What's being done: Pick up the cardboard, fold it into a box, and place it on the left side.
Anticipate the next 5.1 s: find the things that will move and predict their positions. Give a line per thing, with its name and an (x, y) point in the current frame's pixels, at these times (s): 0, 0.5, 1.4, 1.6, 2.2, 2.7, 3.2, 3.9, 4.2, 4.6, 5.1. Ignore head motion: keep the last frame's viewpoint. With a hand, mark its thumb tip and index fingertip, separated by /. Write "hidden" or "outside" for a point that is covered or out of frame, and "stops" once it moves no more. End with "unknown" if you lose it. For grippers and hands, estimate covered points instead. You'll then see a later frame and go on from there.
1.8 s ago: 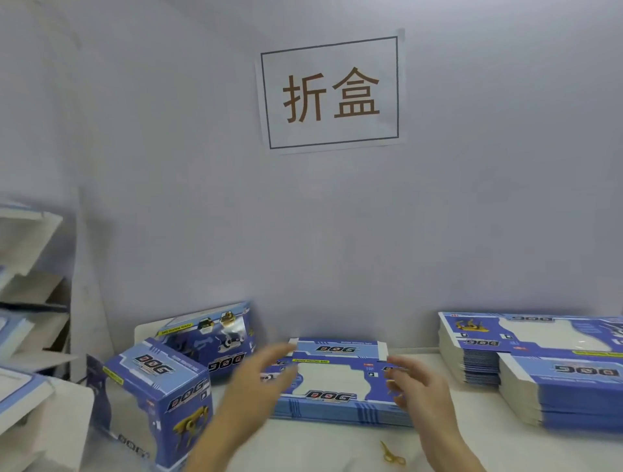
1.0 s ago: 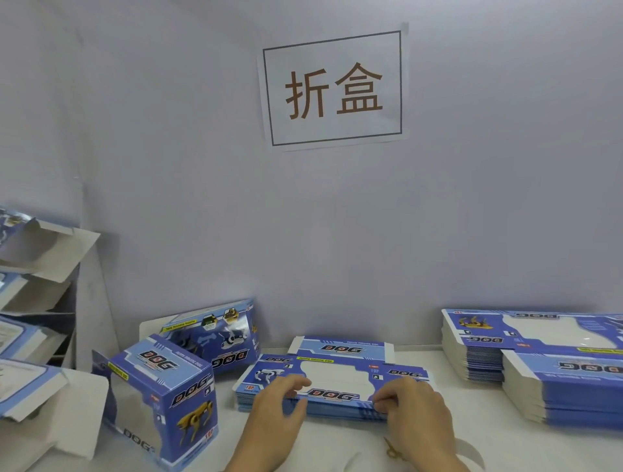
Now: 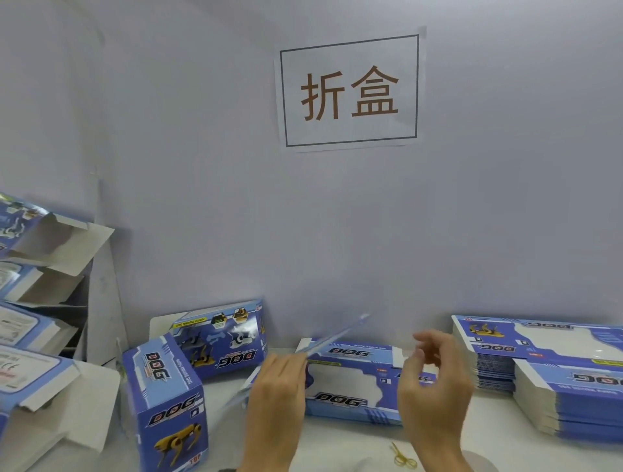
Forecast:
blue DOG toy box: (297, 358) (381, 335) (376, 320) (379, 319) (334, 272) (380, 300) (368, 313) (318, 328) (359, 342) (300, 348) (312, 326)
left hand: (304, 390)/(306, 371) (365, 368)/(376, 362) (353, 326)/(314, 294) (326, 319)/(302, 294) (310, 304)/(299, 313) (360, 367)/(375, 329) (371, 346)/(353, 302) (300, 323)/(286, 280) (296, 348)/(318, 272) (286, 309)/(278, 295) (268, 331)/(269, 283)
right hand: (418, 348)/(411, 341) (405, 340)/(403, 331) (396, 295)/(392, 283) (413, 294)/(401, 281) (405, 287)/(418, 269) (374, 354)/(352, 299) (361, 314)/(338, 316) (327, 349)/(296, 347) (388, 329)/(363, 320) (338, 432)/(333, 291) (316, 418)/(327, 292)

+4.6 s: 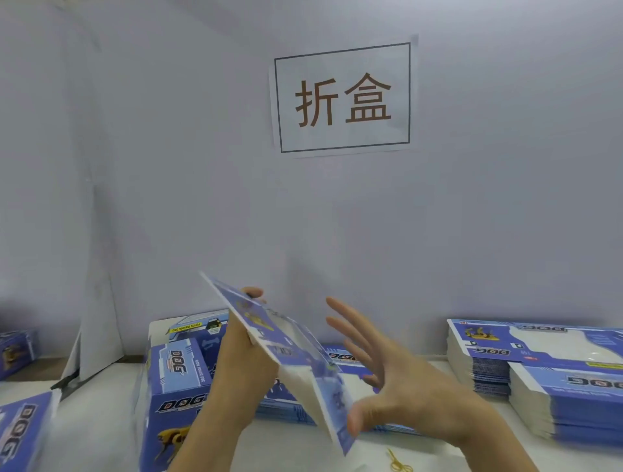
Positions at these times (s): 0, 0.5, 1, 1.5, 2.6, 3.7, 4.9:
blue DOG toy box: (292, 355) (301, 334) (362, 364) (359, 369) (368, 374) (349, 338) (347, 385)
left hand: (281, 315)/(272, 302) (262, 338)/(263, 289) (349, 315)/(335, 277) (349, 306)/(290, 255) (314, 294)/(301, 263) (309, 286)/(272, 257) (271, 287)/(302, 296)
right hand: (330, 440)/(326, 297) (309, 426)/(320, 298) (389, 310)/(377, 286) (380, 300)/(408, 239) (364, 305)/(387, 262) (365, 367)/(371, 286) (414, 288)/(377, 297)

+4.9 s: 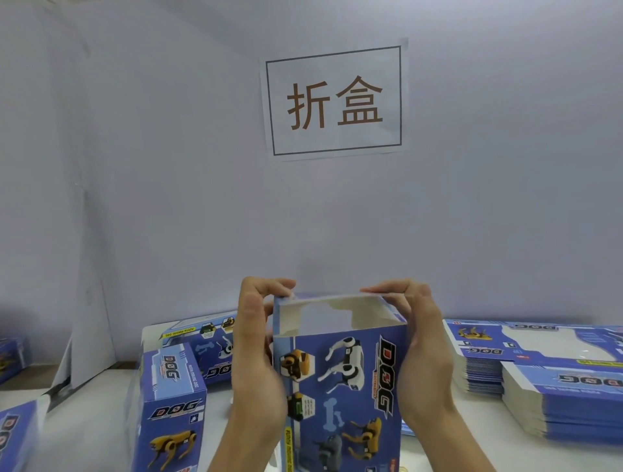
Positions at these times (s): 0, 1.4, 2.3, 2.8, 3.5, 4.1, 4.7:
blue DOG toy box: (339, 389) (373, 350) (363, 410) (374, 395) (339, 342) (340, 392) (330, 384)
left hand: (261, 292)/(293, 300) (320, 323)/(310, 282) (296, 327)/(299, 324) (334, 328)/(336, 312) (310, 289)/(275, 234) (295, 303)/(293, 297) (283, 303)/(290, 289)
right hand: (404, 291)/(368, 300) (424, 274)/(415, 255) unknown

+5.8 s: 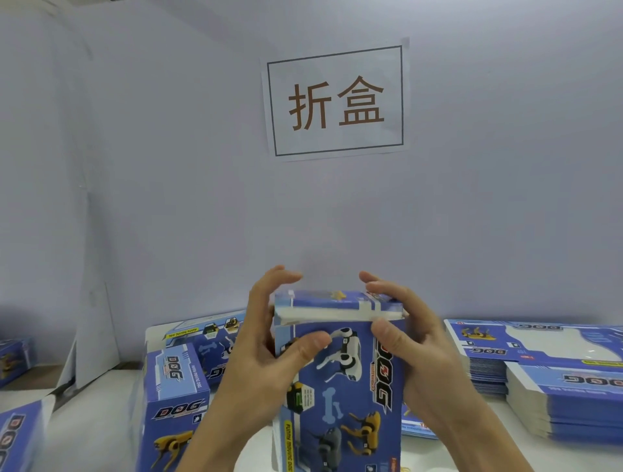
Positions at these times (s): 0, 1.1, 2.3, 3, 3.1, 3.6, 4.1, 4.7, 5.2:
blue DOG toy box: (338, 387) (339, 388) (327, 369) (239, 305) (265, 276) (364, 317) (334, 394) (342, 418) (340, 417)
left hand: (333, 327)/(308, 282) (312, 306)/(312, 292) (297, 308)/(283, 287) (165, 303)/(167, 327) (202, 296)/(203, 313) (317, 336)/(304, 324) (309, 318)/(294, 289) (294, 329)/(282, 299) (272, 321)/(303, 323)
right hand: (370, 315)/(363, 293) (368, 308)/(361, 298) (352, 304)/(369, 263) (266, 402)/(285, 387) (274, 339)/(305, 300) (397, 303)/(442, 255) (338, 342)/(353, 285) (362, 338)/(360, 314) (381, 324)/(349, 318)

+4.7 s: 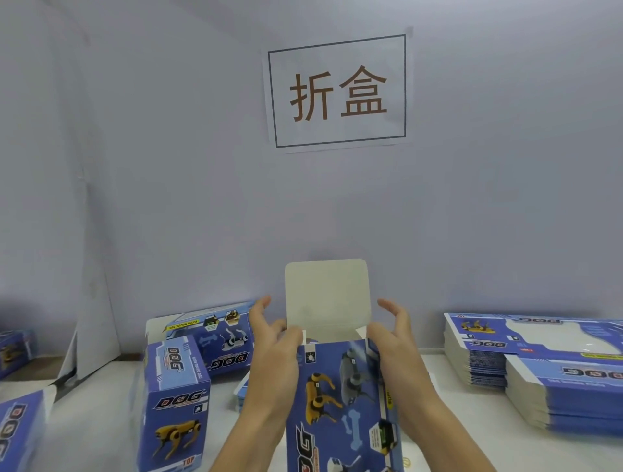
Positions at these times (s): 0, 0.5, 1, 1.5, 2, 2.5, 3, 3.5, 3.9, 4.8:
blue DOG toy box: (343, 409) (341, 407) (382, 385) (347, 429) (342, 429) (369, 392) (367, 376) (25, 192) (5, 365) (5, 365)
blue DOG toy box: (175, 402) (175, 402) (175, 402) (175, 402) (175, 402) (175, 402) (175, 402) (175, 402) (173, 395) (313, 311)
left hand: (295, 321)/(283, 290) (273, 312)/(304, 314) (272, 303)/(290, 303) (322, 357)/(325, 342) (324, 362)/(327, 355) (305, 334)/(335, 350) (313, 353)/(321, 329) (168, 291)/(148, 276) (211, 387)/(167, 364) (300, 322)/(289, 270)
right hand: (363, 330)/(361, 306) (382, 315)/(350, 310) (387, 315)/(368, 331) (356, 352)/(351, 342) (356, 368)/(351, 358) (439, 316)/(448, 308) (456, 362)/(442, 356) (414, 384)/(396, 373) (411, 385)/(392, 374) (369, 318)/(333, 314)

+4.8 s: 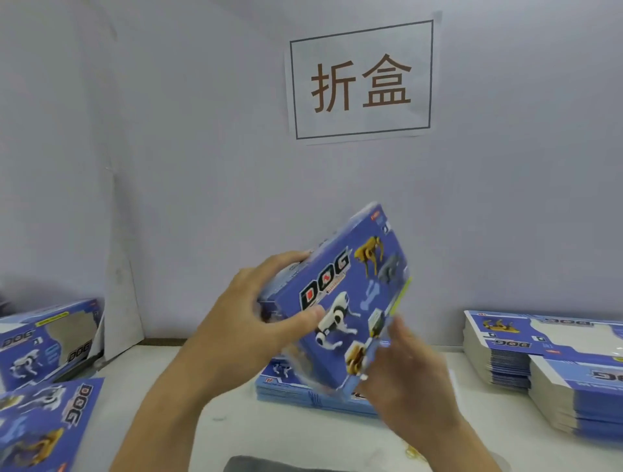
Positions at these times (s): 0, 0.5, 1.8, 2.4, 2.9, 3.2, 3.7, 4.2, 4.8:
blue DOG toy box: (41, 428) (41, 428) (41, 428) (41, 428) (41, 428) (41, 428) (41, 428) (146, 405) (405, 331)
blue DOG toy box: (339, 300) (354, 283) hidden hidden hidden hidden hidden hidden hidden
blue DOG toy box: hidden hidden (347, 306) (398, 307) (344, 382) outside (15, 274) stops
left hand: (324, 311)/(313, 259) (271, 282)/(295, 273) (353, 322)/(365, 277) (350, 327)/(316, 299) (289, 360)/(303, 341) (127, 297)/(171, 295) unknown
right hand: (391, 311)/(354, 306) (432, 374)/(419, 365) (401, 353)/(379, 366) (414, 328)/(402, 320) (399, 393)/(397, 371) (371, 402)/(372, 377) (373, 409)/(367, 383) (366, 400)/(365, 382) (416, 342)/(386, 327)

